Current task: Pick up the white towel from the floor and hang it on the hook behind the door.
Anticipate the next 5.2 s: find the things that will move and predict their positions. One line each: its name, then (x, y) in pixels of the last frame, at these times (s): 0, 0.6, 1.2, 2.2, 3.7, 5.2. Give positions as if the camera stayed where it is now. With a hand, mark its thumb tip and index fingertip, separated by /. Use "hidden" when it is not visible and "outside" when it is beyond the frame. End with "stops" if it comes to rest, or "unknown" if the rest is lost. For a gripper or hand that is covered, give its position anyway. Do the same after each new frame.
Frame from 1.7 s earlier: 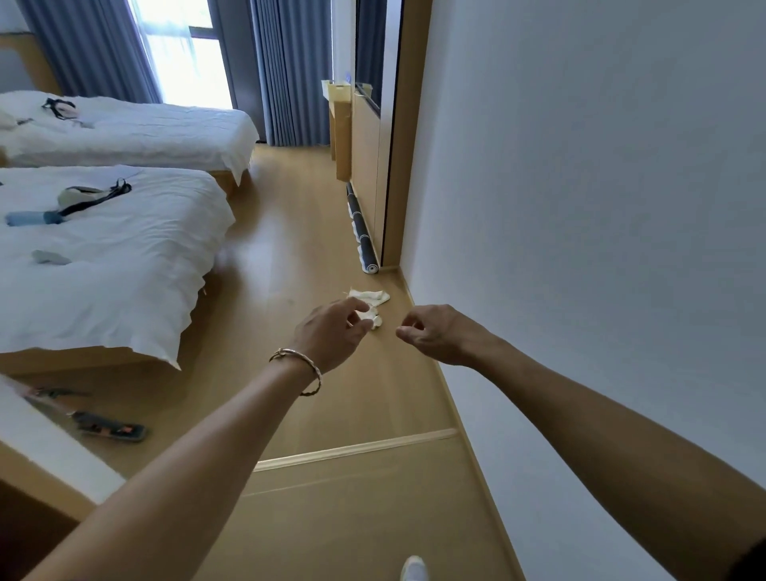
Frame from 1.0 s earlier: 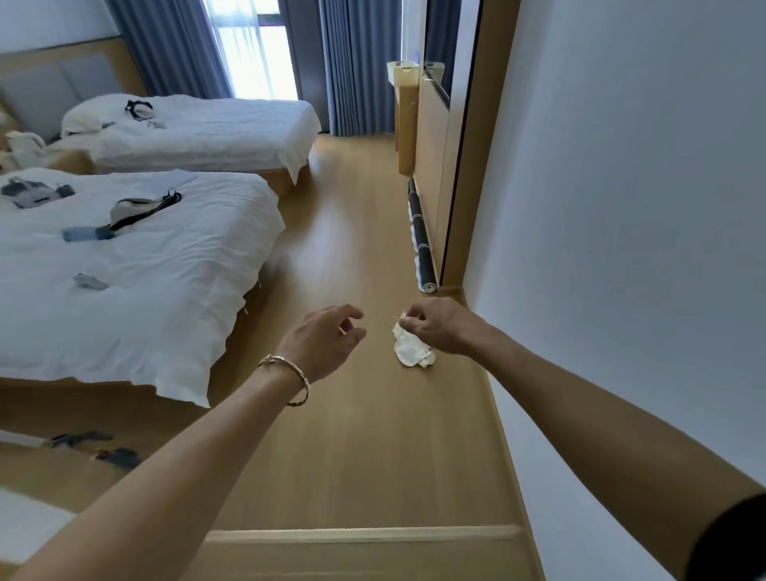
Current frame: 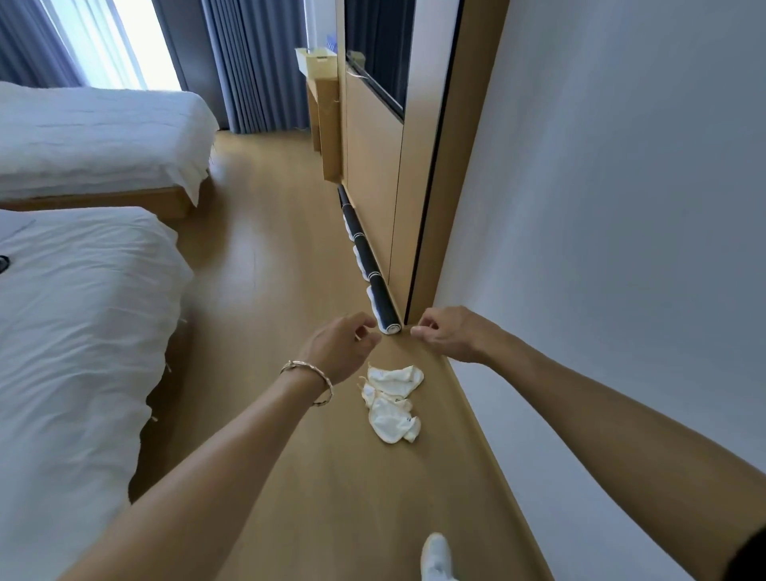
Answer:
white towel with yellow trim and dark lettering: (389, 422) (389, 422) (389, 422) (388, 426) (359, 91) hidden
left hand: (377, 330)/(376, 324) (380, 265)/(376, 265) (378, 323)/(375, 327) (378, 405)/(373, 396) (369, 66)/(365, 71) unknown
right hand: (410, 326)/(419, 333) (402, 267)/(407, 276) (405, 331)/(406, 339) (389, 401)/(390, 399) (374, 65)/(376, 84) unknown

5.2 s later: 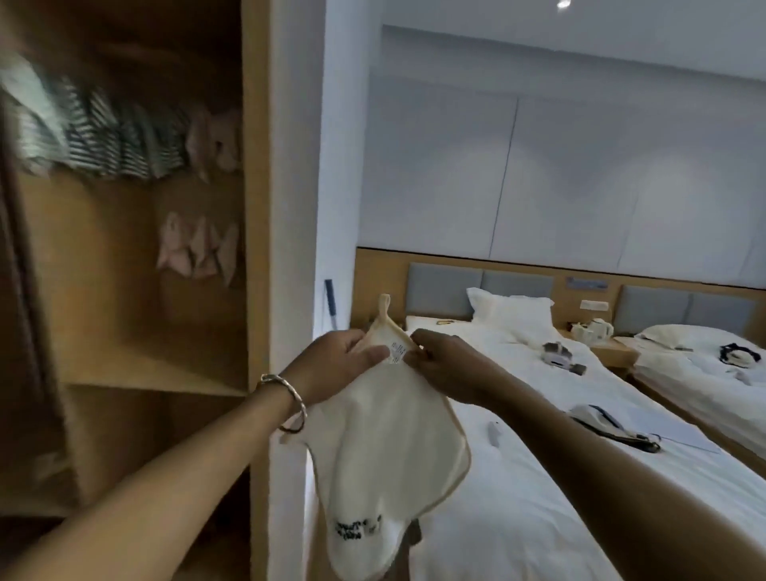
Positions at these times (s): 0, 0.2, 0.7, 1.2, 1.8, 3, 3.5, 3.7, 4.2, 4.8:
white towel with yellow trim and dark lettering: (383, 441) (234, 427) (27, 468) outside outside outside outside outside outside outside
left hand: (389, 344)/(371, 366) (243, 351)/(233, 360) outside outside outside outside outside outside unknown
right hand: (404, 349)/(403, 360) (249, 345)/(254, 355) outside/(20, 377) outside outside outside outside outside unknown

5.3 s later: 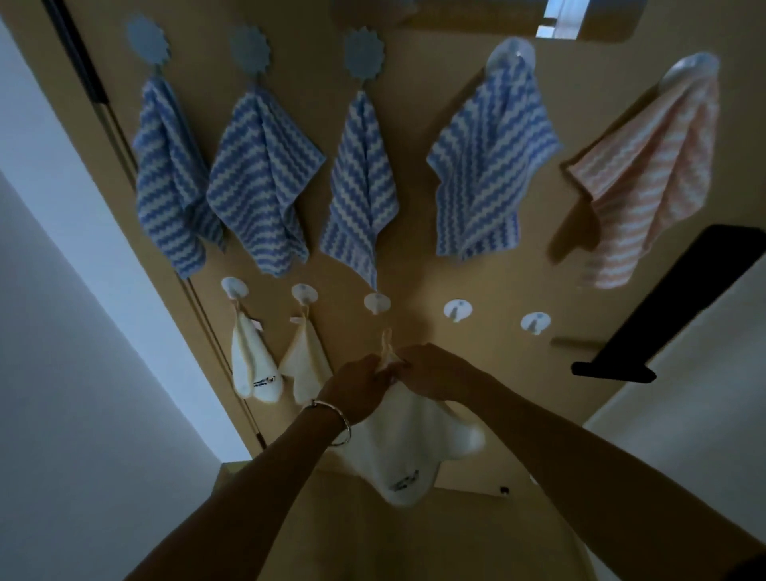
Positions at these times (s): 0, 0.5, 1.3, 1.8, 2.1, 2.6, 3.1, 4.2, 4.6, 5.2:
white towel with yellow trim and dark lettering: (401, 437) (391, 387) (393, 394) (398, 397) (396, 405) (360, 364) (360, 364) hidden hidden hidden
left hand: (394, 366)/(385, 374) (377, 329)/(367, 331) (362, 332)/(366, 343) (374, 308)/(372, 319) (365, 312)/(365, 326) (406, 343)/(395, 352) (574, 441)/(560, 447) unknown
right hand: (392, 362)/(392, 368) (378, 330)/(383, 328) (376, 330)/(381, 332) (380, 329)/(383, 329) (377, 340)/(385, 343) (404, 350)/(412, 355) (564, 444)/(567, 448) unknown

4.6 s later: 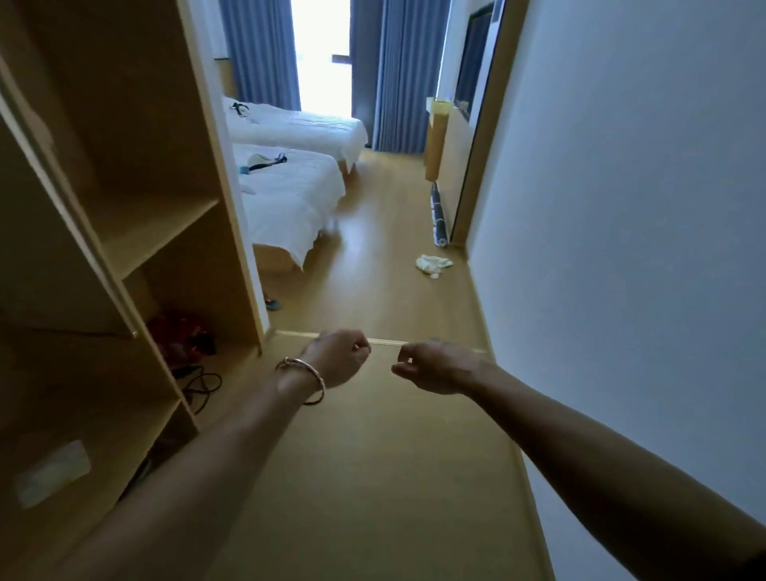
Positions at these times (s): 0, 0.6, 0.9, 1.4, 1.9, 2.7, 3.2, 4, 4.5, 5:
left hand: (365, 346)/(368, 351) (436, 244)/(436, 250) (442, 226)/(442, 232) (443, 193)/(444, 198) (424, 185)/(425, 191) (432, 159)/(433, 163) (439, 157)/(440, 161) (432, 208)/(432, 212) (427, 246)/(428, 248) (423, 252)/(423, 255)
right hand: (392, 365)/(400, 366) (458, 244)/(459, 248) (458, 228)/(456, 233) (456, 192)/(459, 199) (437, 178)/(441, 186) (445, 159)/(446, 166) (453, 160)/(455, 166) (441, 215)/(440, 219) (434, 253)/(435, 256) (429, 256)/(428, 259)

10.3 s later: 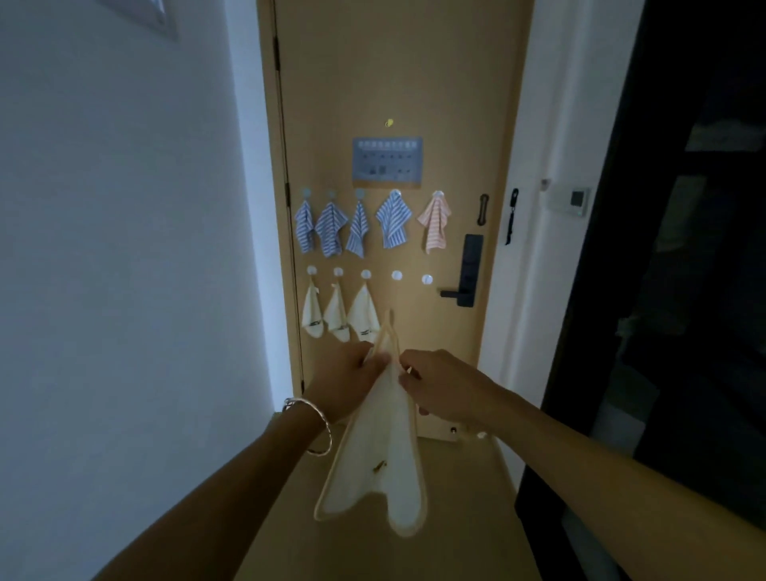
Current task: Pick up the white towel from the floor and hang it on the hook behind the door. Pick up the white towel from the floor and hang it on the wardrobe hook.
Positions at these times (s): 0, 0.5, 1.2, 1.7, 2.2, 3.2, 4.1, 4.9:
white towel with yellow trim and bear motif: (377, 443) (394, 373) (396, 322) (396, 322) (397, 315) (399, 317) (399, 321) (393, 312)
left hand: (388, 347)/(374, 371) (385, 312)/(380, 325) (399, 277)/(403, 287) (392, 277)/(393, 286) (390, 278)/(391, 284) (393, 282)/(396, 284) (393, 285)/(395, 291) (409, 278)/(411, 278)
right hand: (401, 370)/(407, 384) (403, 321)/(405, 330) (399, 282)/(405, 289) (398, 282)/(399, 282) (394, 278)/(395, 281) (398, 279)/(397, 282) (399, 284)/(399, 288) (412, 275)/(413, 279)

